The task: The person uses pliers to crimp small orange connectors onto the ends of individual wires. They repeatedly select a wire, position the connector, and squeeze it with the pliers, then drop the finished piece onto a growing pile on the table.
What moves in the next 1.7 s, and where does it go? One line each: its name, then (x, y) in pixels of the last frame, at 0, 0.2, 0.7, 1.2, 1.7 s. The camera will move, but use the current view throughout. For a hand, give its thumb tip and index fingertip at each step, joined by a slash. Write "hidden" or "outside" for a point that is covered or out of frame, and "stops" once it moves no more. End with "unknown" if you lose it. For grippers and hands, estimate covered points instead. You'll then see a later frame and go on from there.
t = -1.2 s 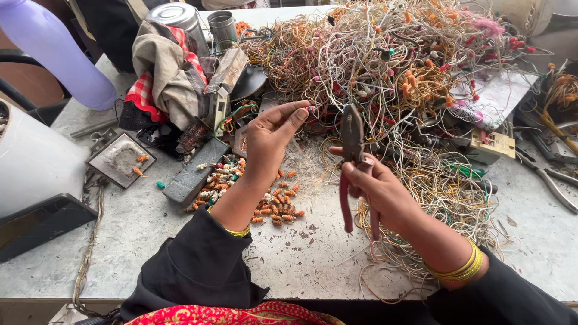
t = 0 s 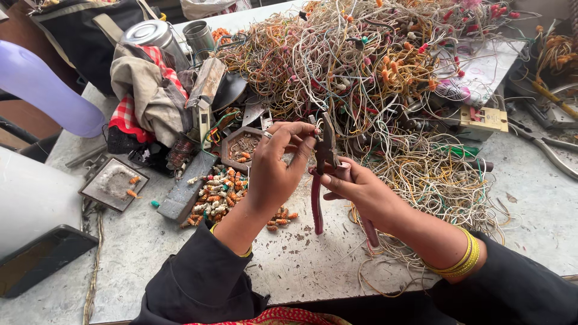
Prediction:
left hand: (312, 140)/(310, 131) (311, 138)/(306, 128) (320, 151)/(311, 142) (317, 149)/(306, 140) (275, 134)/(270, 128)

